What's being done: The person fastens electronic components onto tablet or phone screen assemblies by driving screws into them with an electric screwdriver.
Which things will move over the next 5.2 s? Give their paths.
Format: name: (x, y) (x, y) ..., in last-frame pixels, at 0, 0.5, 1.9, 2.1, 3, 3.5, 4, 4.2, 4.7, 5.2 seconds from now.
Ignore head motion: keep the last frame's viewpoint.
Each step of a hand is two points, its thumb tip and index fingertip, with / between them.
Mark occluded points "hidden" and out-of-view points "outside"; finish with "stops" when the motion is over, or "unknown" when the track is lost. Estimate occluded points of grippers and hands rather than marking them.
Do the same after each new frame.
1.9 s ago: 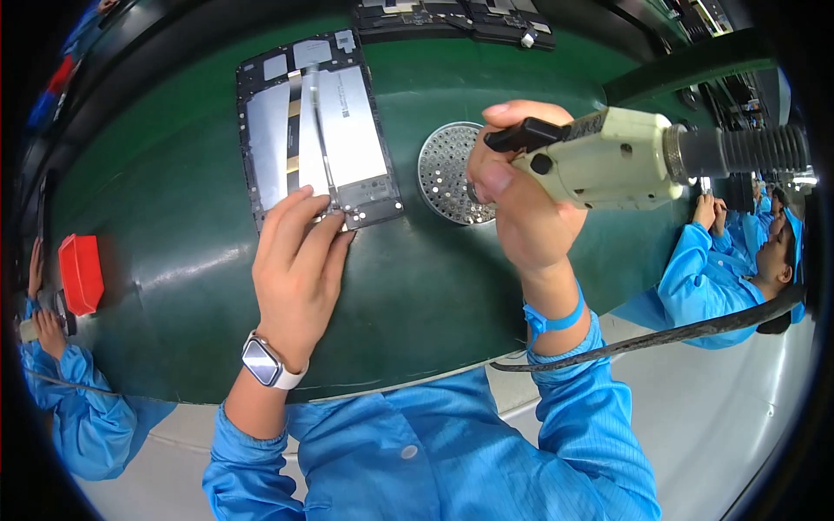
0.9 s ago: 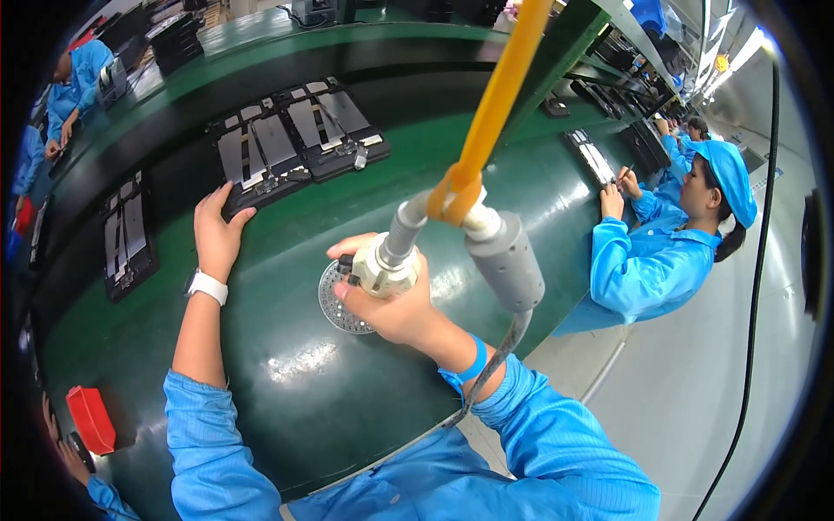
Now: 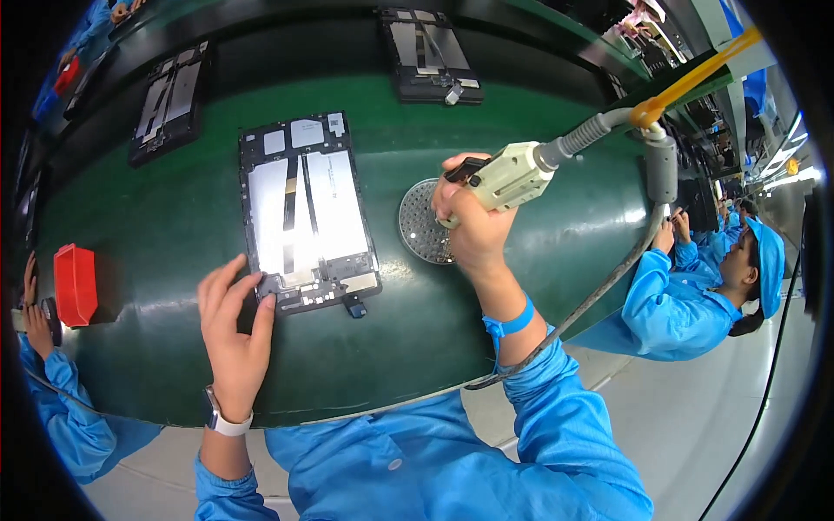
pale green electric screwdriver: (506, 178) (501, 181) (507, 173) (521, 187) (493, 241) (475, 237) (464, 236) (473, 221) (500, 174) (502, 178)
tablet screen assembly: (308, 212) (305, 210) (298, 217) stops
left hand: (258, 297)/(253, 279) (347, 317)/(357, 305) (352, 303)/(353, 289) (351, 307)/(354, 292) (345, 297)/(346, 282) (344, 297)/(341, 280) (342, 297)/(340, 284) (340, 301)/(340, 285) stops
right hand: (445, 188)/(453, 163) (443, 188)/(455, 165) (447, 182)/(448, 157) (454, 191)/(457, 158) (409, 264)/(413, 213) (397, 254)/(394, 205) (382, 256)/(381, 215) (402, 244)/(396, 194) (441, 185)/(437, 159) (440, 188)/(436, 165)

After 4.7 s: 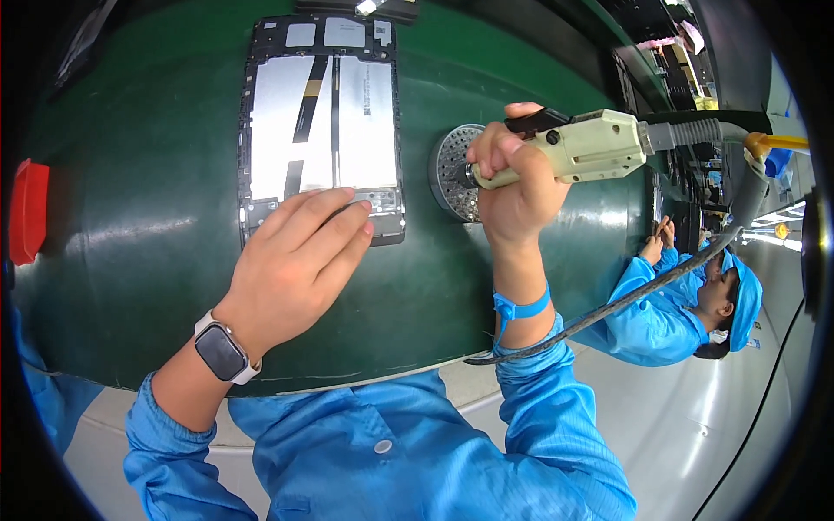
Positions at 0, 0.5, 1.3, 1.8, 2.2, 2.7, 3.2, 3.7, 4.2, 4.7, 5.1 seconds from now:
pale green electric screwdriver: (580, 147) (582, 152) (546, 213) (575, 214) (551, 181) (539, 172) (527, 162) (513, 147) (490, 147) (510, 135) (516, 146)
tablet screen assembly: (322, 130) (322, 132) (321, 137) (321, 138) (317, 137) (384, 176) (307, 161) (369, 181) (360, 206) stops
left hand: (346, 248)/(361, 228) (349, 249)/(362, 228) (357, 259)/(351, 214) (351, 258)/(353, 237) (346, 242)/(340, 234) (352, 216)/(355, 207) (354, 219)/(357, 207) (334, 201)/(343, 184) (330, 210)/(331, 201) (329, 213)/(330, 200) (330, 219)/(334, 203)
right hand: (512, 139)/(511, 109) (511, 142)/(510, 115) (420, 213)/(417, 149) (474, 209)/(467, 123) (674, 259)/(449, 54) (682, 258)/(511, 126) (685, 218)/(518, 91) (686, 171)/(559, 67) (652, 190)/(456, 84) (662, 212)/(471, 115) (670, 228)/(490, 145)

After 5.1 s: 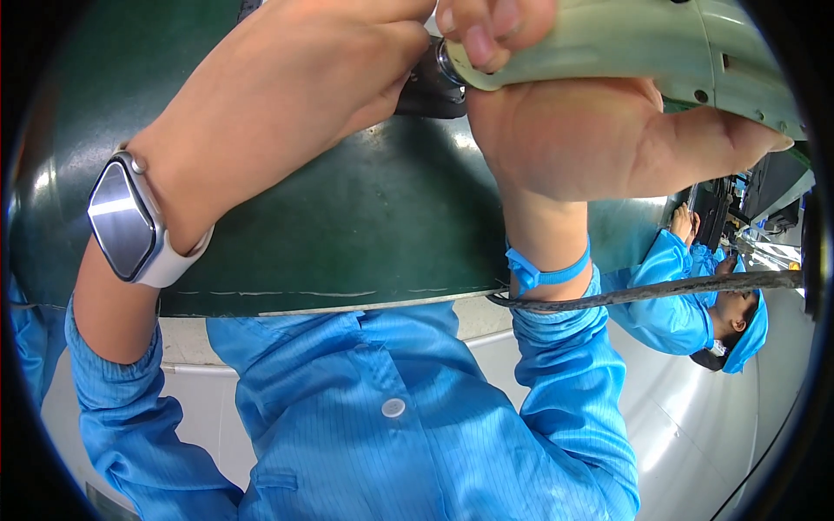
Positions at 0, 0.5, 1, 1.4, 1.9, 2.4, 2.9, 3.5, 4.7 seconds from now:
pale green electric screwdriver: (645, 46) (682, 90) (697, 107) (679, 99) (671, 85) (672, 70) (668, 78) (669, 85) (666, 62)
tablet screen assembly: (420, 76) (443, 55) outside (435, 23) outside outside outside (376, 3) outside
left hand: (377, 91)/(386, 72) (383, 104)/(398, 84) (393, 78)/(403, 64) (368, 87)/(406, 60) (377, 122)/(404, 77) (379, 124)/(400, 84) (392, 126)/(408, 90) (387, 140)/(408, 96) (383, 125)/(401, 82)
right hand: (758, 203)/(657, 11) (768, 227)/(739, 84) (750, 216)/(744, 124) (724, 180)/(699, 93) (728, 162)/(680, 75) (763, 205)/outside (783, 155)/outside (759, 158)/outside (746, 170)/outside

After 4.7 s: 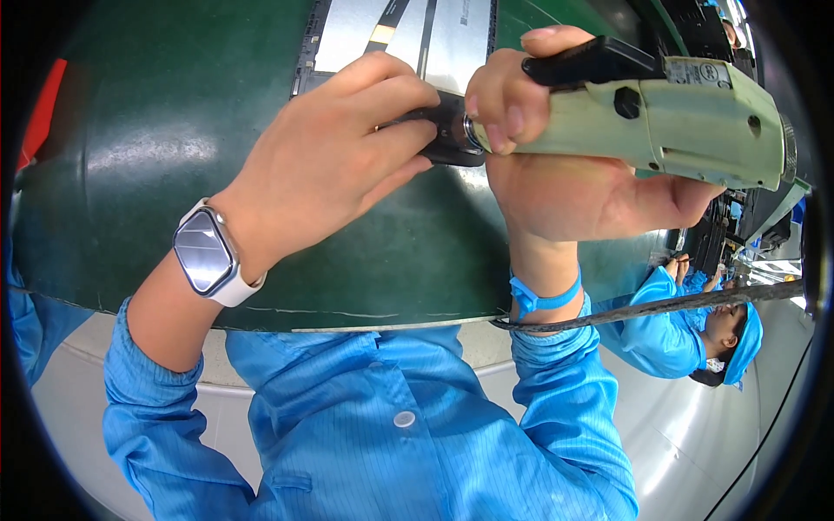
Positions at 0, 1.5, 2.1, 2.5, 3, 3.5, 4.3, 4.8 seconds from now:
pale green electric screwdriver: (652, 121) (698, 188) (698, 181) (696, 177) (692, 174) (696, 176) (673, 228) (678, 211)
tablet screen assembly: (397, 39) (489, 33) (487, 33) (494, 36) (500, 41) (510, 45) (422, 23) hidden
left hand: (405, 167)/(424, 130) (418, 173)/(438, 140) (396, 163)/(423, 130) (405, 163)/(424, 130) (404, 121)/(415, 110) (427, 110)/(433, 102) (391, 130)/(405, 86) unknown
right hand: (721, 203)/(550, 14) (727, 255)/(682, 102) (729, 247)/(685, 97) (725, 248)/(718, 121) (723, 240)/(702, 113) (726, 242)/(696, 103) (705, 273)/(672, 149) (702, 259)/(662, 142)

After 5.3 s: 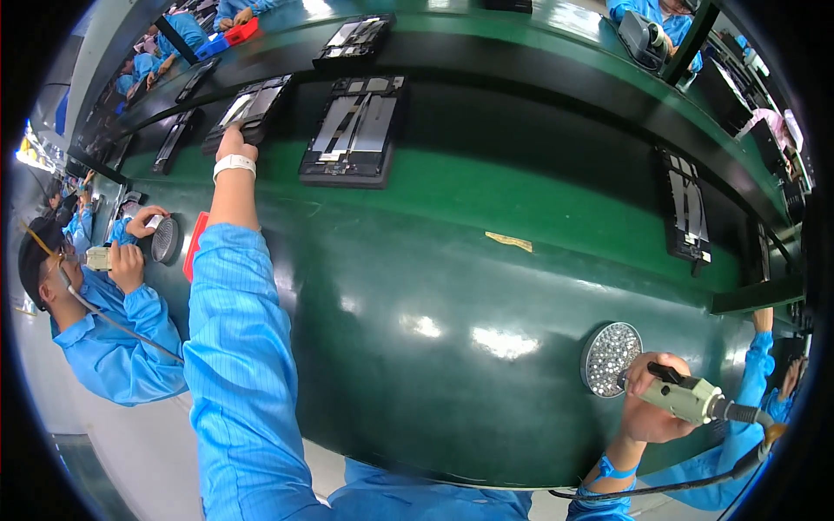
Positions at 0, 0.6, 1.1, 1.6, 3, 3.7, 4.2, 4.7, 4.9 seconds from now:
pale green electric screwdriver: (680, 395) (683, 367) (681, 359) (690, 360) (691, 372) (661, 409) (645, 427) (712, 386) (700, 366)
tablet screen assembly: (250, 111) (475, 273) (539, 333) (547, 332) (538, 325) (534, 330) (536, 331) (539, 333) (539, 325)
left hand: (266, 121)/(265, 113) (404, 303)/(402, 275) (479, 470)/(498, 461) (496, 431)/(521, 424) (530, 408)/(542, 396) (529, 411)/(539, 401) (532, 414)/(541, 406) (531, 428)/(549, 407) (536, 416)/(549, 398)
right hand: (697, 431)/(665, 357) (717, 394)/(657, 332) (713, 380)/(656, 330) (721, 384)/(665, 326) (721, 403)/(674, 331) (704, 424)/(620, 365) (690, 446)/(606, 389) (738, 417)/(688, 344) (735, 393)/(678, 325)

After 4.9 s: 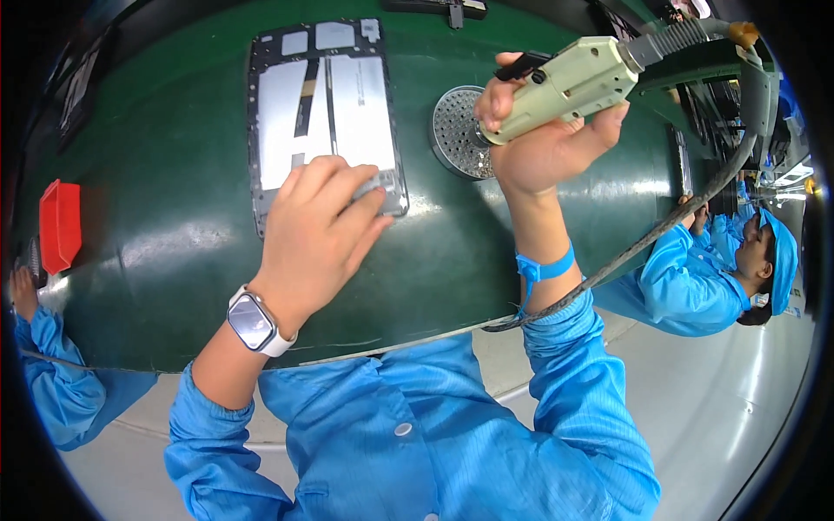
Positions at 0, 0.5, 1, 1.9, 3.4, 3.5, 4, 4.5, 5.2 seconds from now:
pale green electric screwdriver: (563, 89) (544, 85) (574, 99) (480, 123) (552, 91) (559, 92) (581, 87) (563, 88) (547, 87)
tablet screen assembly: (325, 124) (322, 120) (316, 119) (316, 118) (321, 116) (308, 116) (220, 106) (165, 76) (167, 28)
left hand: (378, 226)/(376, 195) (369, 219)/(370, 188) (339, 224)/(336, 195) (340, 220)/(341, 198) (333, 215)/(327, 181) (316, 214)/(300, 179) (196, 212)/(183, 178) (139, 157)/(137, 131) (260, 36)/(248, 5)
right hand: (636, 112)/(504, 52) (618, 105)/(486, 59) (651, 142)/(479, 54) (576, 118)/(370, 107) (638, 127)/(467, 55) (644, 129)/(475, 53) (641, 113)/(521, 56) (625, 110)/(503, 67) (607, 103)/(488, 71)

